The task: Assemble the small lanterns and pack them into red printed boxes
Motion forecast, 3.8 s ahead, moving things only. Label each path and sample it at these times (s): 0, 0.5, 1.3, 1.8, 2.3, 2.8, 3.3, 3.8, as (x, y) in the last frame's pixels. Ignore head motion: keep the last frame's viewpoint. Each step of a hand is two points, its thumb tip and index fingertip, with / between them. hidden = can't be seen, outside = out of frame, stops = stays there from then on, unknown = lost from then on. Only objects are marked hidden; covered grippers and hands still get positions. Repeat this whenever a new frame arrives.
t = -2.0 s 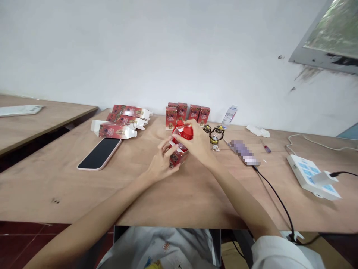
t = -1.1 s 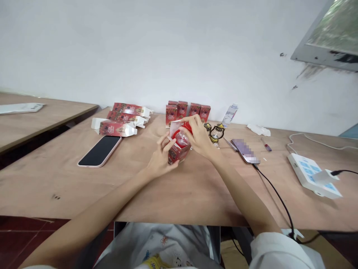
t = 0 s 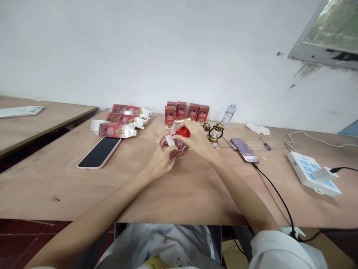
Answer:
small red lantern: (182, 137) (183, 137) (181, 137) (178, 140) (180, 144) (182, 147) (182, 147) hidden
left hand: (174, 156)/(178, 148) (176, 157)/(181, 144) (177, 158)/(179, 146) (177, 161)/(178, 148) (180, 162)/(178, 147) (179, 163)/(179, 142) (180, 163)/(174, 137) (179, 165)/(184, 146)
right hand: (173, 134)/(178, 132) (182, 125)/(179, 126) (175, 132)/(176, 132) (177, 130)/(178, 130) (174, 132)/(175, 130) (182, 143)/(181, 144) (197, 134)/(187, 126) (185, 146)/(174, 134)

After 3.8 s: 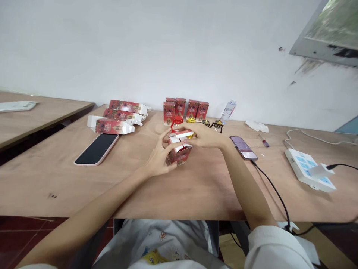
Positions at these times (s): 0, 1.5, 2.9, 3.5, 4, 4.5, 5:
red printed box: (180, 151) (186, 97) (178, 111) stops
small red lantern: (177, 123) (177, 123) (172, 124) (180, 146) (190, 148) (186, 149) (184, 151)
left hand: (178, 162)/(182, 143) (171, 153)/(165, 136) (171, 157)/(173, 149) (179, 160)/(181, 150) (176, 143)/(176, 141) (176, 143)/(177, 142) (175, 143)/(173, 143)
right hand: (184, 143)/(172, 130) (189, 103)/(189, 77) (178, 123)/(173, 117) (174, 161)/(176, 150) (179, 156)/(184, 145) (177, 158)/(182, 146) (177, 161)/(181, 148)

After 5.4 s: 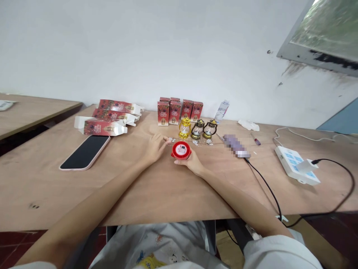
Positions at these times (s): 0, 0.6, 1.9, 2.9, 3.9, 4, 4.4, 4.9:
small red lantern: (181, 151) (180, 156) (189, 143) stops
left hand: (170, 140)/(169, 142) (180, 153)/(183, 154) (169, 141)/(170, 140) (186, 126)/(185, 128) (194, 132)/(189, 132) (188, 129)/(185, 130) (170, 140)/(169, 136) (169, 142)/(169, 140)
right hand: (174, 163)/(178, 147) (179, 168)/(178, 153) (189, 155)/(192, 144) stops

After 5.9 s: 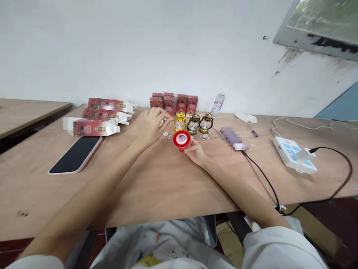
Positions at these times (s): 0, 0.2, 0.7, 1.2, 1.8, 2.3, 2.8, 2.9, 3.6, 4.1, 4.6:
small white battery cover: hidden hidden hidden hidden hidden hidden hidden hidden (168, 134) (167, 132) (176, 140)
left hand: (172, 121)/(170, 122) (186, 132)/(184, 132) (184, 137)/(183, 139) (185, 136)/(182, 139) (186, 142)/(185, 137) (185, 145)/(186, 141) (181, 139)/(180, 131) (184, 137)/(183, 129) (168, 135)/(170, 134) (168, 129)/(166, 132) (178, 140)/(179, 137)
right hand: (185, 151)/(186, 140) (185, 151)/(187, 140) (185, 152)/(186, 140) (185, 152)/(185, 139) (186, 152)/(184, 140) (187, 153)/(184, 140) (174, 153)/(183, 133) (175, 149)/(184, 133) (178, 144)/(182, 141) (173, 151)/(178, 140) (173, 153)/(177, 139)

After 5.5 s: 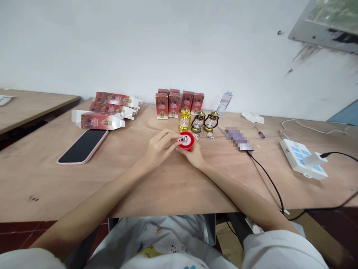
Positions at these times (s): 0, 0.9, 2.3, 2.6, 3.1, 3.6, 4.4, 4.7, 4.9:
left hand: (179, 142)/(183, 138) (181, 146)/(184, 145) (183, 145)/(180, 147) (183, 145)/(181, 143) (183, 146)/(181, 147) stops

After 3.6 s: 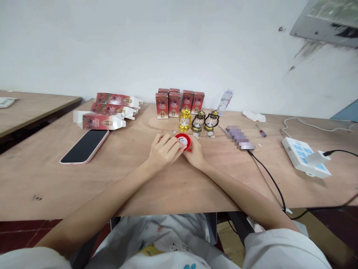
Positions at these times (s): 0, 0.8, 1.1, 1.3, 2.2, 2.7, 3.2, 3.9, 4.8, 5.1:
left hand: (184, 146)/(180, 148) (184, 145)/(181, 146) (183, 145)/(181, 145) (184, 146)/(181, 147) (185, 148)/(181, 149) (185, 148)/(183, 149) (184, 147)/(182, 146) (183, 146)/(184, 145) (182, 145)/(182, 143) (183, 145)/(184, 141)

